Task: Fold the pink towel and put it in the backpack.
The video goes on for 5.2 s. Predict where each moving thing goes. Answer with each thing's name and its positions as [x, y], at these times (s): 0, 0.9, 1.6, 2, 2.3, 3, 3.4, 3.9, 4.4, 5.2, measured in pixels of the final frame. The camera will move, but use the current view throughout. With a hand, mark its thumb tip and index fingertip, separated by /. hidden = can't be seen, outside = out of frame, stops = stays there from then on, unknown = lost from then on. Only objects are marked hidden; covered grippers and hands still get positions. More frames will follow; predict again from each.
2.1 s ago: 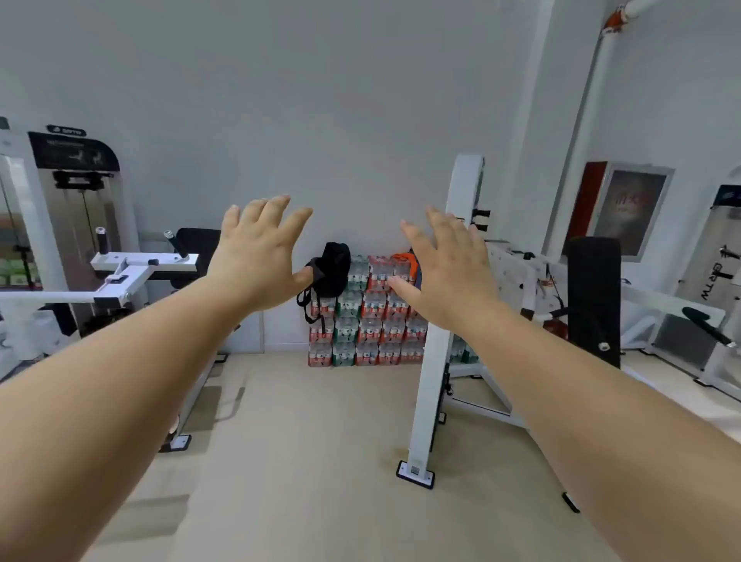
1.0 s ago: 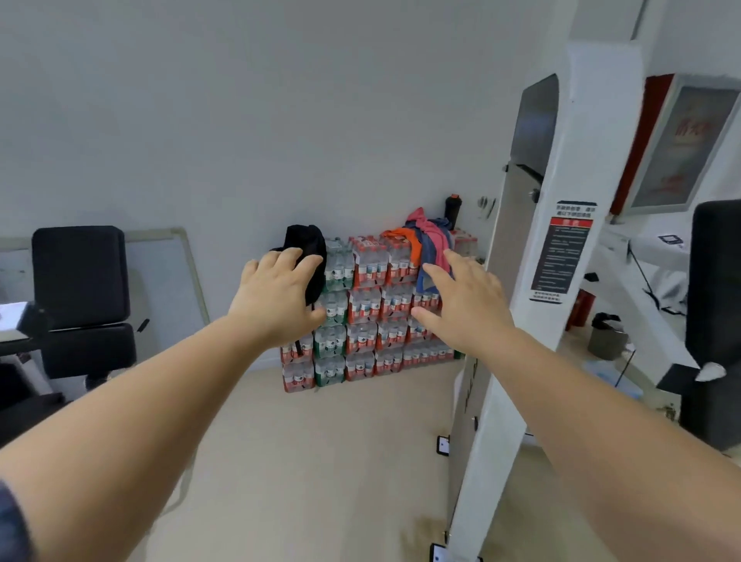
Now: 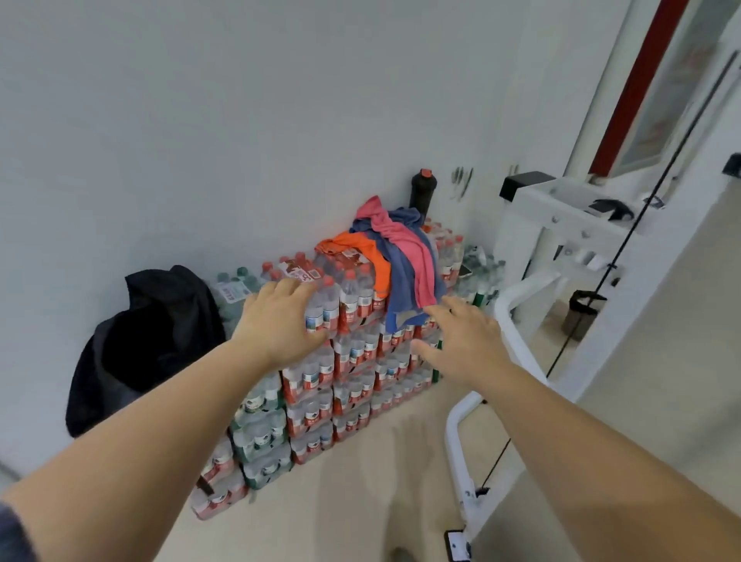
pink towel: [404, 240] [404, 240] [401, 234] [393, 232] [362, 249] [323, 295] [319, 273] [322, 264] [318, 270] [324, 261]
left hand: [331, 327]/[317, 279] [392, 233]/[390, 221] [391, 223]/[390, 222] [363, 208]/[362, 207] [334, 213]/[332, 214] [262, 276]/[261, 280] [266, 256]/[264, 257] [263, 240]/[260, 240] [260, 271]/[243, 275] [242, 282]/[233, 283]
right hand: [412, 340]/[426, 305] [413, 244]/[423, 244] [424, 241]/[423, 243] [408, 235]/[406, 233] [390, 248]/[389, 248] [390, 267]/[386, 267] [371, 229]/[370, 231] [349, 217]/[352, 218] [333, 253]/[332, 240] [295, 276]/[284, 265]

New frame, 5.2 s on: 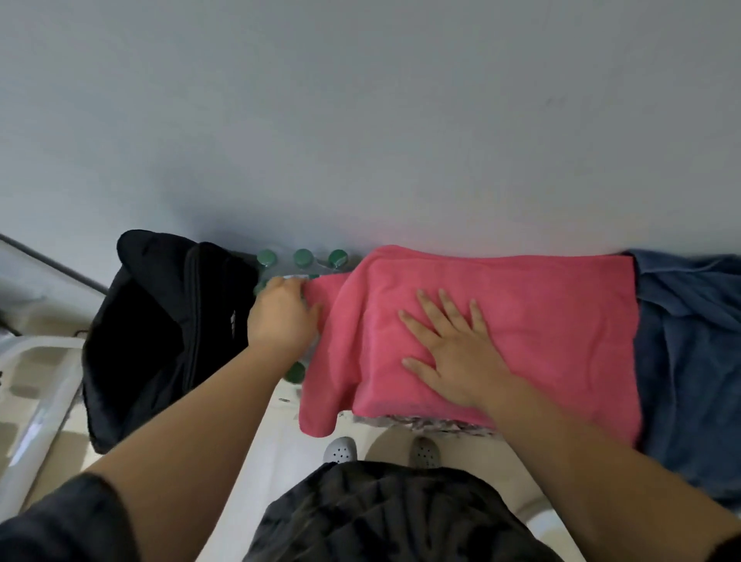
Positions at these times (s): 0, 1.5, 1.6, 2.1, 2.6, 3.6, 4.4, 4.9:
pink towel: [486, 336] [471, 336] [475, 330] [493, 311] [522, 348] [529, 341] [523, 322] [409, 329]
left hand: [316, 302]/[305, 290] [321, 304]/[323, 307] [316, 302]/[313, 310] [293, 340]/[295, 356] [465, 351]/[456, 356] [520, 378]/[520, 376] [412, 384]/[406, 397] [287, 382]/[300, 375]
right hand: [403, 357]/[403, 306] [320, 288]/[314, 260] [318, 276]/[305, 249] [347, 244]/[329, 225] [485, 214]/[454, 215] [545, 304]/[554, 275] [393, 304]/[414, 274] [284, 309]/[307, 262]

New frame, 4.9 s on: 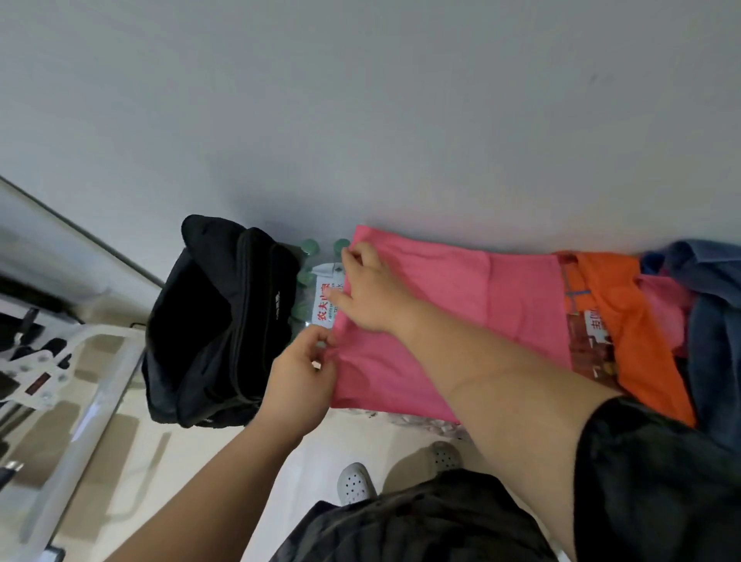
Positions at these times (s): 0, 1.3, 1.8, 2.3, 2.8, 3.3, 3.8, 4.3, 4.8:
pink towel: [446, 313] [403, 314] [426, 308] [425, 319] [436, 320] [427, 325] [428, 351] stops
left hand: [328, 358]/[340, 351] [448, 367]/[432, 376] [428, 359]/[416, 361] [486, 387]/[484, 381] [517, 395]/[519, 391] [401, 345]/[373, 302] [360, 320]/[358, 303] [356, 307]/[357, 297] [347, 298]/[367, 294]
right hand: [326, 291]/[348, 249] [437, 308]/[428, 270] [454, 261]/[444, 237] [488, 303]/[481, 276] [507, 312]/[512, 293] [447, 352]/[453, 297] [500, 311]/[494, 292] [501, 311]/[509, 298] [513, 335]/[498, 319]

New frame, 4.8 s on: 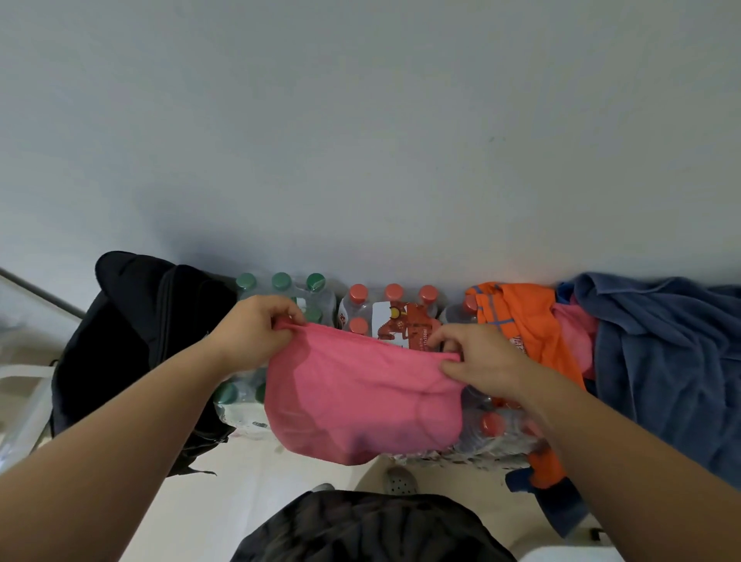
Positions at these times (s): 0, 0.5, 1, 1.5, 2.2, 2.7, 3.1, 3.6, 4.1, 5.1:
pink towel: [365, 392] [359, 400] [337, 413] [329, 428] [351, 346] [348, 336] [353, 345] [355, 351] [342, 349] [337, 350]
left hand: [280, 336]/[300, 331] [279, 344]/[286, 336] [214, 378]/[216, 365] [215, 383]/[225, 372] [281, 259]/[285, 256] [260, 323]/[269, 315] [257, 372]/[263, 375] [276, 389]/[265, 398] [315, 349]/[302, 307] [284, 345]/[295, 313]
right hand: [445, 365]/[430, 350] [451, 378]/[450, 377] [486, 375]/[494, 367] [453, 424]/[440, 410] [438, 271]/[441, 268] [448, 330]/[447, 321] [442, 389]/[438, 380] [444, 397]/[446, 390] [358, 354]/[374, 307] [337, 364]/[355, 318]

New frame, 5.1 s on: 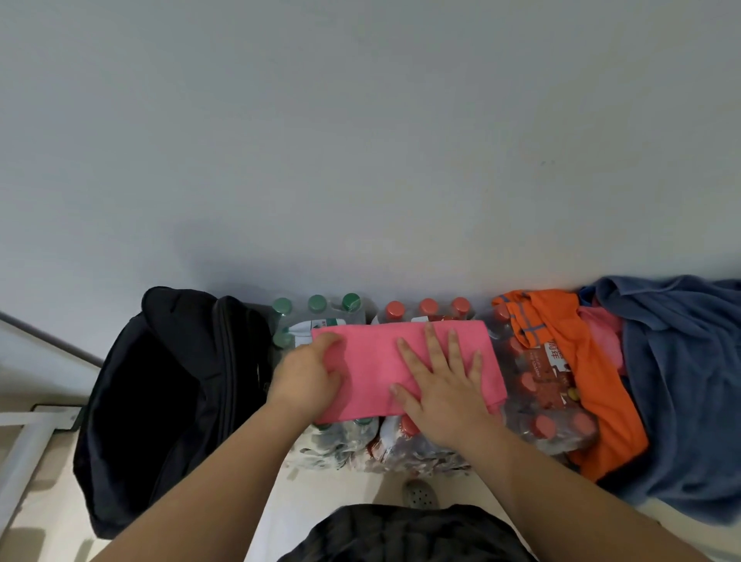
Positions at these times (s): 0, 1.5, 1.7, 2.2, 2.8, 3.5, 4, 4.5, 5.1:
pink towel: [388, 369] [453, 354] [468, 358] [463, 354] [445, 368] [456, 385] [450, 346] [462, 371] [484, 369]
left hand: [333, 368]/[339, 335] [461, 365]/[455, 318] [469, 362]/[453, 321] [493, 365]/[467, 320] [424, 383]/[388, 365] [438, 386]/[419, 351] [423, 331]/[414, 325] [463, 409]/[438, 359] [468, 362]/[443, 325]
right hand: [392, 382]/[402, 335] [487, 347]/[468, 365] [497, 343]/[482, 366] [504, 343]/[487, 358] [466, 373]/[444, 340] [472, 382]/[433, 322] [468, 334]/[452, 311] [492, 406]/[467, 355] [491, 361]/[470, 331]

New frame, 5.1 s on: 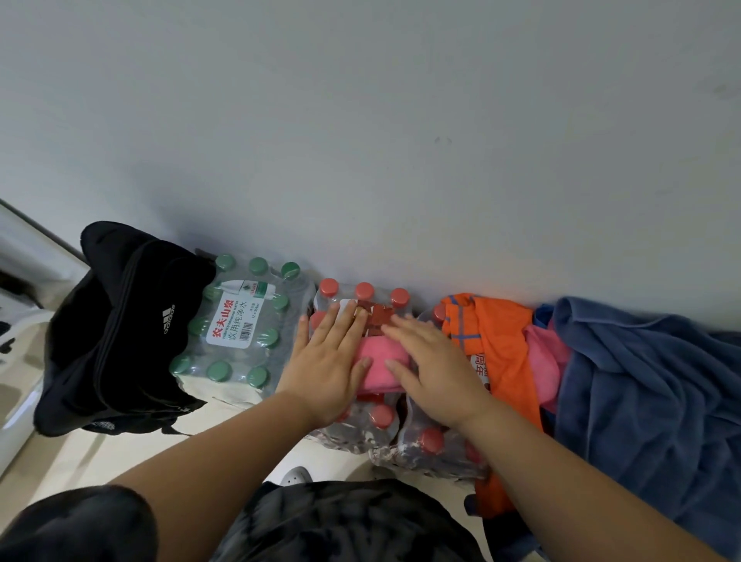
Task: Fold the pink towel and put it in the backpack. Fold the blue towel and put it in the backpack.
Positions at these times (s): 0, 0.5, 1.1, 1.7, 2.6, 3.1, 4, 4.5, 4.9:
pink towel: [374, 364] [372, 369] [101, 355] outside [156, 310] [179, 316] [23, 343] hidden hidden
left hand: [368, 354]/[361, 311] [366, 374]/[375, 326] [146, 347]/[161, 298] outside [161, 323]/[169, 290] [182, 330]/[196, 297] [91, 272]/[102, 262] [386, 418]/[393, 387] [523, 444]/[542, 402]
right hand: [385, 358]/[382, 322] [382, 371]/[380, 328] [160, 303]/[188, 280] [47, 337]/[49, 288] [135, 350]/[130, 255] [132, 348]/[131, 255] [126, 338]/[154, 301] [421, 475]/[440, 437] [548, 497]/[577, 477]

